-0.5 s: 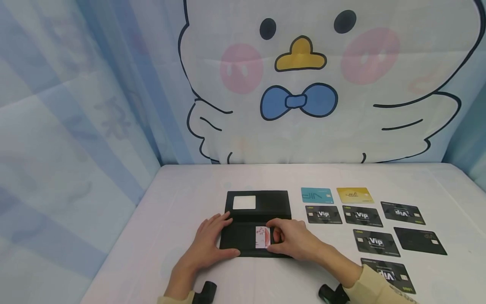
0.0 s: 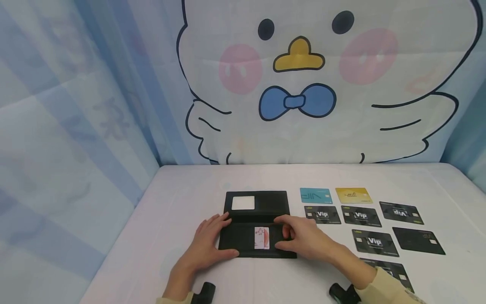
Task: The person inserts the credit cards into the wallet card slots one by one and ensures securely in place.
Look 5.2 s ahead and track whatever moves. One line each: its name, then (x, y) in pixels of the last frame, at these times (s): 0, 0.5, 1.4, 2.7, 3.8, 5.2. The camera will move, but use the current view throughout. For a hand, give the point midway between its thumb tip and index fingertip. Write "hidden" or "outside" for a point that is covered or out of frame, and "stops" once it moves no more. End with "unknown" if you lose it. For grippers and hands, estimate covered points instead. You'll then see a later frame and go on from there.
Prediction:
black VIP card: (322, 215) (322, 215) (322, 215) (325, 214) (317, 220) (287, 238)
right hand: (276, 233) (302, 224) (328, 212) (329, 215) (323, 218) (293, 236)

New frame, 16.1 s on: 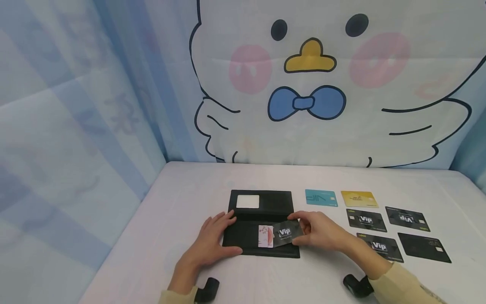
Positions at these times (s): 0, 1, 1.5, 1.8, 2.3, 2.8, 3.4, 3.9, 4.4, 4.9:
black VIP card: (286, 233) (284, 235) (283, 236) (284, 236) (278, 237) (281, 237) (277, 237) stops
right hand: (289, 229) (289, 232) (288, 235) (288, 234) (282, 236) (291, 237) (281, 236) (282, 235) (276, 235) (274, 236)

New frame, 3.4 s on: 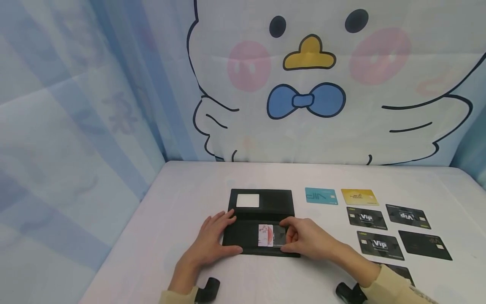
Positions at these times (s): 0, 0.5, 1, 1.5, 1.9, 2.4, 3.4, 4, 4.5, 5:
right hand: (281, 235) (282, 234) (277, 234) (274, 235) (275, 235) (275, 236) (323, 208) (329, 196) stops

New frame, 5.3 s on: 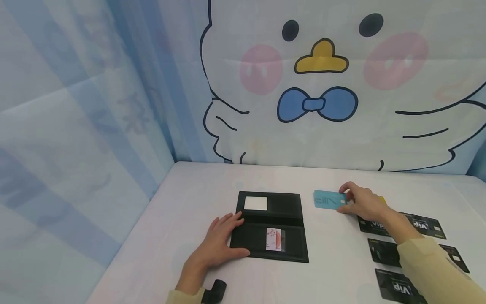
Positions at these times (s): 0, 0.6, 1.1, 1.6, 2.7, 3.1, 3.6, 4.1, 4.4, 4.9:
teal VIP card: (330, 200) (325, 201) (311, 220) (308, 229) (306, 236) stops
right hand: (339, 201) (332, 202) (319, 219) (315, 228) (311, 234) stops

